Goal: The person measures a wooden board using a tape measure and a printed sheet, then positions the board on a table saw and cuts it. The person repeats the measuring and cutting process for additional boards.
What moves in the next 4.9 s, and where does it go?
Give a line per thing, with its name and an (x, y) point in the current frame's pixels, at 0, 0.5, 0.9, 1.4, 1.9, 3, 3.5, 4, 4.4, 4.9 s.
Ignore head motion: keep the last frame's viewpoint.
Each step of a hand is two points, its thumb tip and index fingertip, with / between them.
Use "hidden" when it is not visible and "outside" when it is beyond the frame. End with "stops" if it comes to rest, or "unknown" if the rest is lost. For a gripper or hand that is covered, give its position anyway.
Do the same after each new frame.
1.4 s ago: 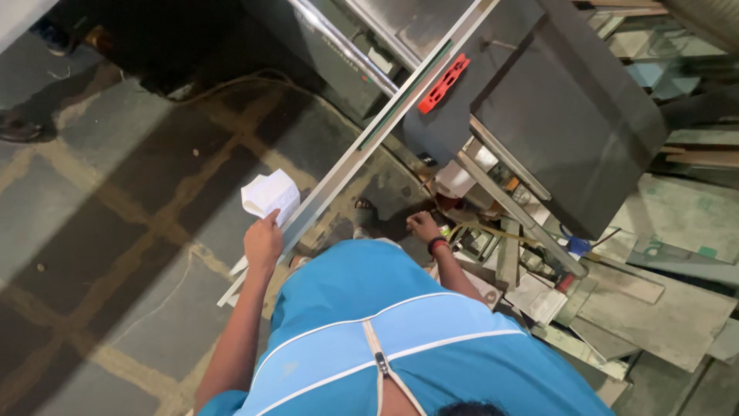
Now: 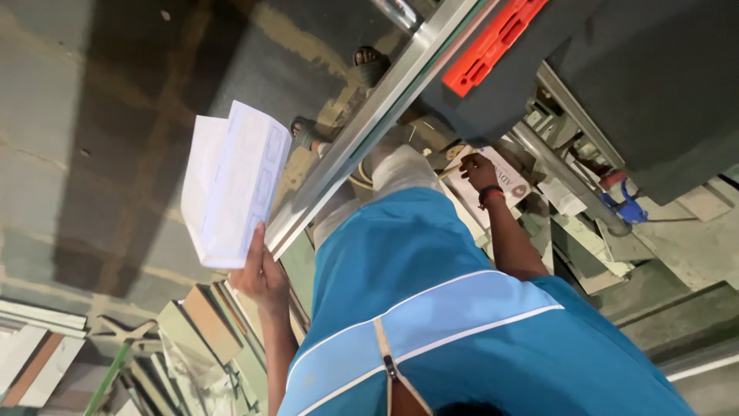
white printed paper sheets: (234, 185) (263, 192) (229, 252) (240, 286) (246, 269) (479, 219) (448, 220) (454, 214) (452, 220) (434, 269)
large brown wooden board: hidden (169, 171) (169, 171) (169, 171) (198, 135) (217, 150) (146, 72) outside outside outside
left hand: (258, 248)/(258, 225) (274, 271)/(279, 250) (250, 315)/(243, 307) (211, 348)/(192, 339) (166, 230)/(167, 216) (175, 219)/(185, 207) (170, 182)/(177, 171) (228, 112)/(236, 107) (275, 50)/(266, 52) outside
right hand: (464, 157)/(458, 158) (455, 156)/(446, 154) (438, 163)/(452, 171) (302, 274)/(297, 258) (290, 298)/(286, 286) (493, 230)/(509, 219) (455, 226)/(466, 215) (456, 222)/(466, 220) (449, 234)/(457, 234) (429, 284)/(433, 290)

